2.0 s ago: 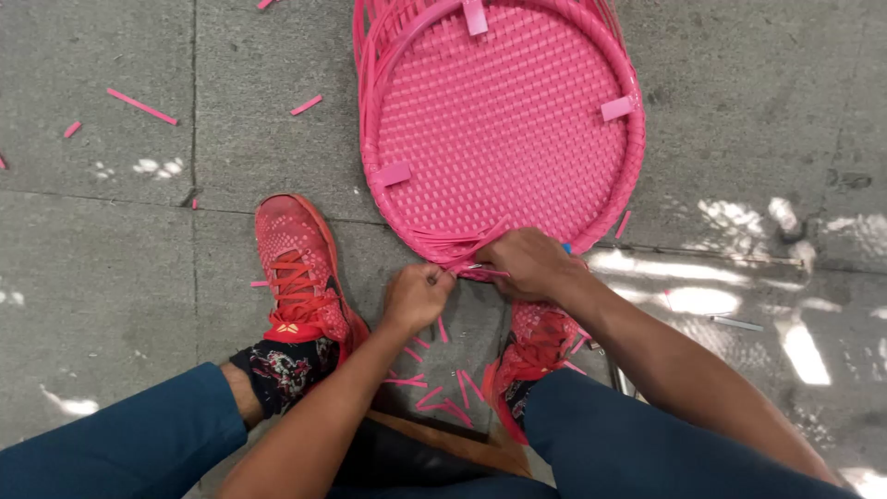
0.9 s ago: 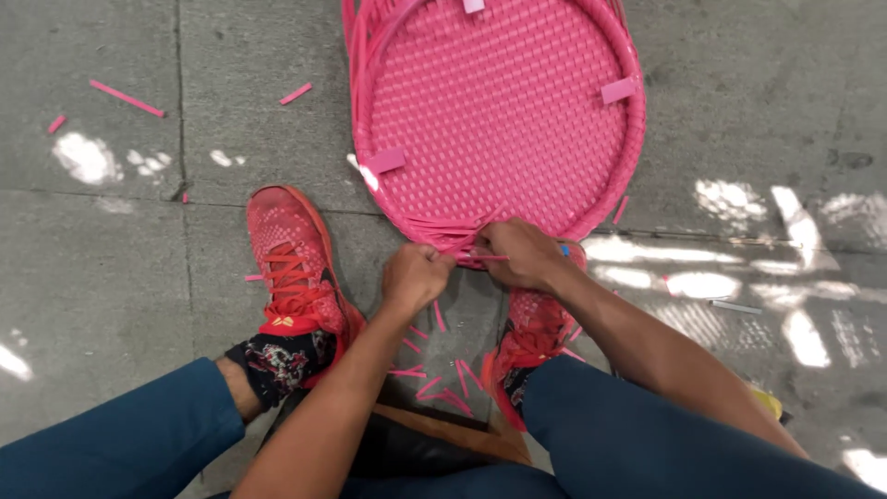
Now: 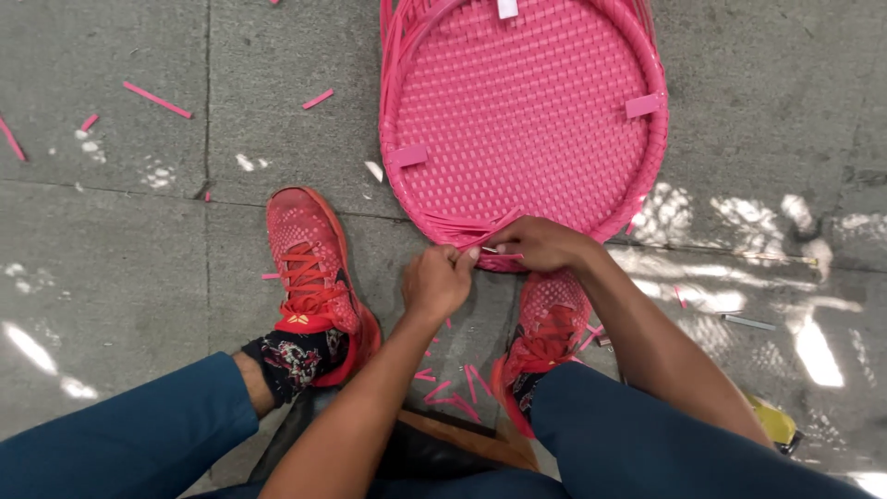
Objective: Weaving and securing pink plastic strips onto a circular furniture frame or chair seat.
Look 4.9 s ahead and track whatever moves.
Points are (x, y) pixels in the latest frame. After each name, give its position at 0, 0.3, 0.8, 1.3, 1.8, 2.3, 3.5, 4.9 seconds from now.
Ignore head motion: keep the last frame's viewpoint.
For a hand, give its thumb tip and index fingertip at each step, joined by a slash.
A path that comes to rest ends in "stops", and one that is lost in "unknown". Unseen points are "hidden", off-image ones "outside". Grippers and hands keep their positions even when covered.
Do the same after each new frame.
blue-handled metal weaving tool: (524, 254) (514, 247) (506, 250) (550, 229) (546, 230) (515, 235) (508, 236) (515, 239)
left hand: (472, 254)/(455, 275) (455, 264)/(446, 267) (447, 261)/(443, 263) (430, 261)/(432, 250) (479, 245)/(474, 232) (459, 221)/(451, 208) (457, 211)/(465, 158) (464, 251)/(462, 237)
right hand: (498, 253)/(485, 246) (480, 247)/(488, 245) (476, 253)/(484, 255) (523, 226)/(530, 222) (516, 242)/(525, 231) (488, 242)/(491, 234) (477, 246)/(487, 241) (485, 245)/(494, 248)

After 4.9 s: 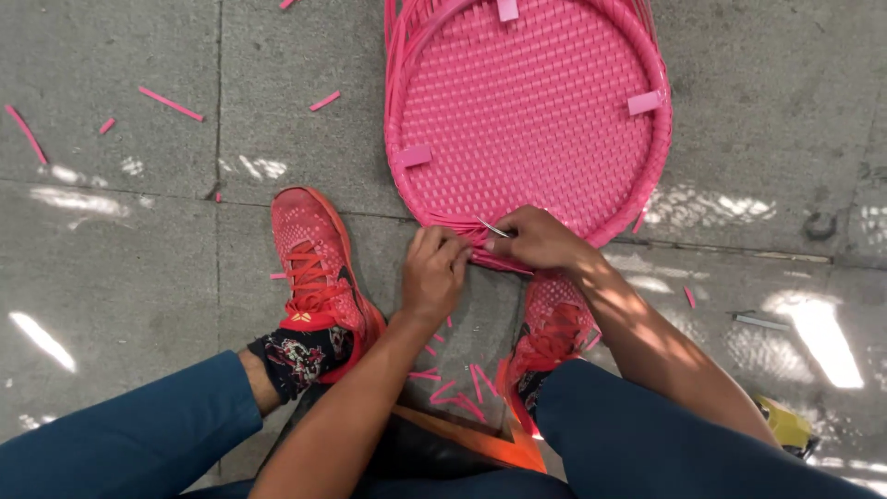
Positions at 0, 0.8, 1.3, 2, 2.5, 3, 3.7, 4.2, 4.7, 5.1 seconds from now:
blue-handled metal weaving tool: (521, 241) (520, 236) (523, 234) (520, 290) (518, 291) (515, 290) (510, 239) (538, 226) (534, 222) (531, 231)
left hand: (469, 253)/(467, 240) (465, 277)/(468, 270) (460, 247)/(444, 254) (470, 241)/(455, 250) (467, 245)/(460, 259) (467, 244)/(459, 257) (468, 246)/(446, 244) (404, 190)/(402, 206) (470, 238)/(468, 218) (473, 239)/(457, 224)
right hand: (490, 247)/(499, 250) (491, 247)/(483, 238) (490, 246)/(494, 241) (500, 293)/(486, 273) (499, 297)/(482, 278) (499, 296)/(481, 277) (487, 248)/(490, 252) (523, 241)/(529, 237) (515, 222)/(518, 217) (495, 243)/(511, 234)

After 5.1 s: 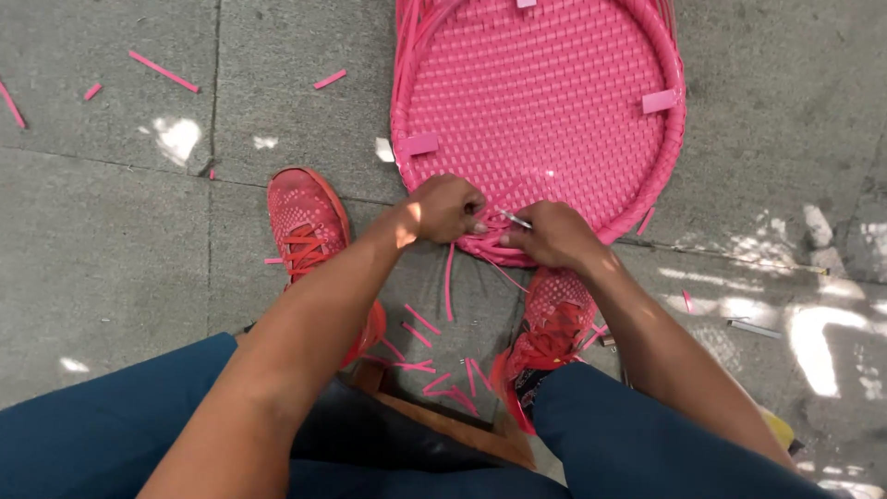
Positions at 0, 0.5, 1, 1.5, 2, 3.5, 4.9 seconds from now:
blue-handled metal weaving tool: (541, 230) (547, 237) (546, 224) (564, 219) (537, 264) (531, 274) (535, 268)
left hand: (482, 235)/(465, 219) (479, 219)/(475, 209) (469, 225)/(479, 220) (482, 188)/(473, 199) (460, 227)/(463, 213) (483, 203)/(485, 194) (469, 212)/(470, 208)
right hand: (504, 241)/(520, 233) (500, 238)/(511, 232) (510, 229)/(520, 215) (522, 204)/(526, 194) (494, 259)/(500, 238) (503, 286)/(507, 257) (506, 273)/(516, 255)

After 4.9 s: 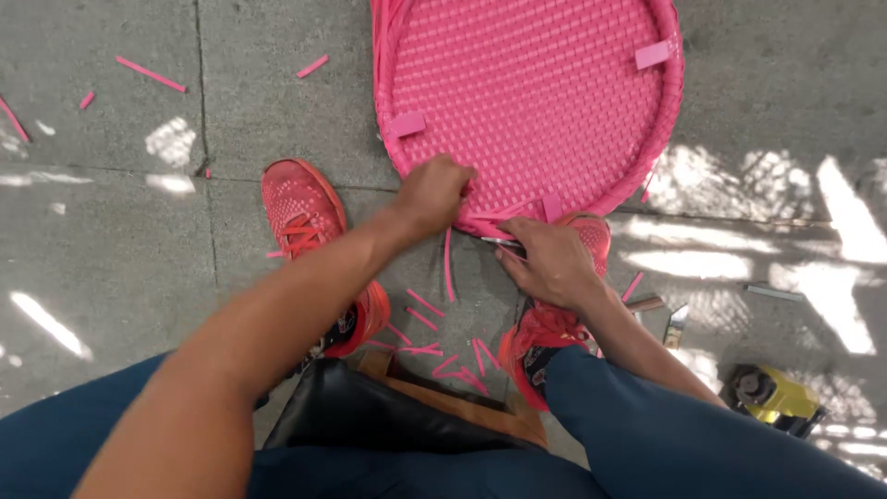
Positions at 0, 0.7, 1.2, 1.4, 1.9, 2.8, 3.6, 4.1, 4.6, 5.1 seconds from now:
blue-handled metal weaving tool: (529, 249) (527, 255) (533, 256) (545, 247) (570, 203) (519, 253) (519, 199) (518, 210) (513, 211) (514, 220)
left hand: (460, 198)/(462, 194) (469, 233)/(466, 220) (466, 197)/(461, 190) (474, 203)/(461, 199) (476, 224)/(462, 205) (482, 210)/(468, 194) (439, 224)/(439, 229) (449, 231)/(446, 235) stops
right hand: (500, 257)/(510, 238) (499, 259)/(507, 240) (494, 261)/(504, 248) (501, 239)/(505, 230) (530, 189)/(543, 185) (482, 264)/(491, 257) (482, 220)/(489, 220) (482, 229)/(480, 223) (473, 227)/(480, 227) (475, 234)/(478, 228)

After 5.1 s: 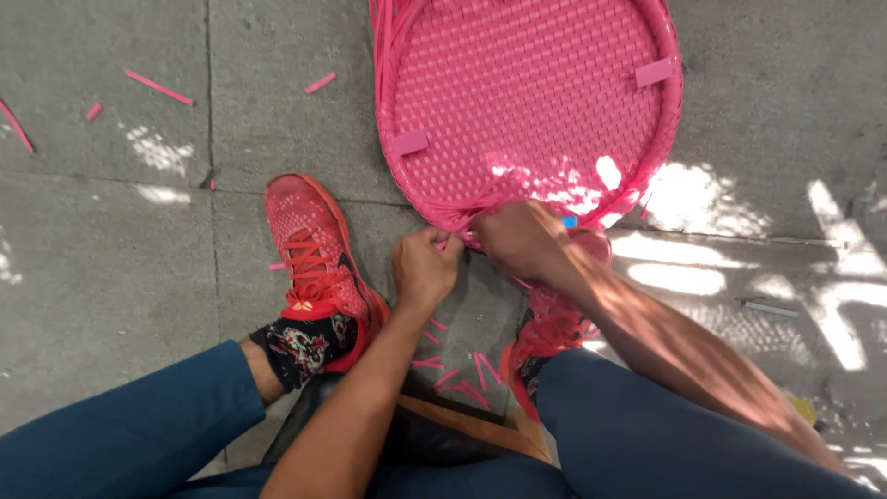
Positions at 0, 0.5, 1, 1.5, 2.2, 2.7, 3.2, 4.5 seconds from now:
round pink woven seat frame: (529, 103) (529, 103) (529, 103) (529, 103) (529, 103) (529, 103) (541, 97) (677, 102)
blue-handled metal weaving tool: (521, 229) (523, 227) (534, 218) (507, 217) (561, 201) (569, 211) (695, 270) (663, 297)
left hand: (456, 235)/(447, 241) (461, 231)/(451, 240) (470, 226)/(457, 244) (456, 233)/(452, 229) (468, 255)/(466, 229) (451, 235)/(468, 196) (479, 242)/(486, 209) outside
right hand: (483, 242)/(485, 236) (470, 244)/(488, 236) (493, 237)/(488, 226) (475, 216)/(483, 214) (534, 202)/(542, 188) (548, 204)/(537, 190) (680, 251)/(686, 245) (858, 353)/(874, 295)

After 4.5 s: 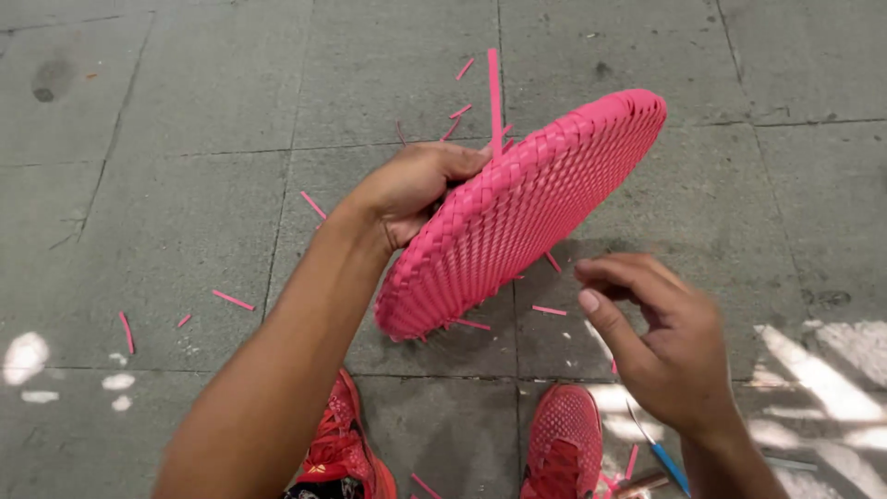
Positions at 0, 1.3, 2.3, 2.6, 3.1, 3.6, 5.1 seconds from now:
round pink woven seat frame: (520, 215) (454, 186) (439, 185) (569, 236) (486, 221) (462, 218) (462, 218)
left hand: (484, 150)/(516, 166) (360, 154)/(386, 168) (355, 134)/(372, 144) (590, 251)/(593, 283) (518, 302)/(512, 277) (483, 325)/(489, 316) (548, 284)/(553, 270)
right hand: (587, 298)/(585, 271) (612, 360)/(608, 344) (575, 394)/(573, 371) (643, 337)/(617, 281) (561, 296)/(564, 284) (519, 306)/(546, 281) (526, 331)/(532, 329)

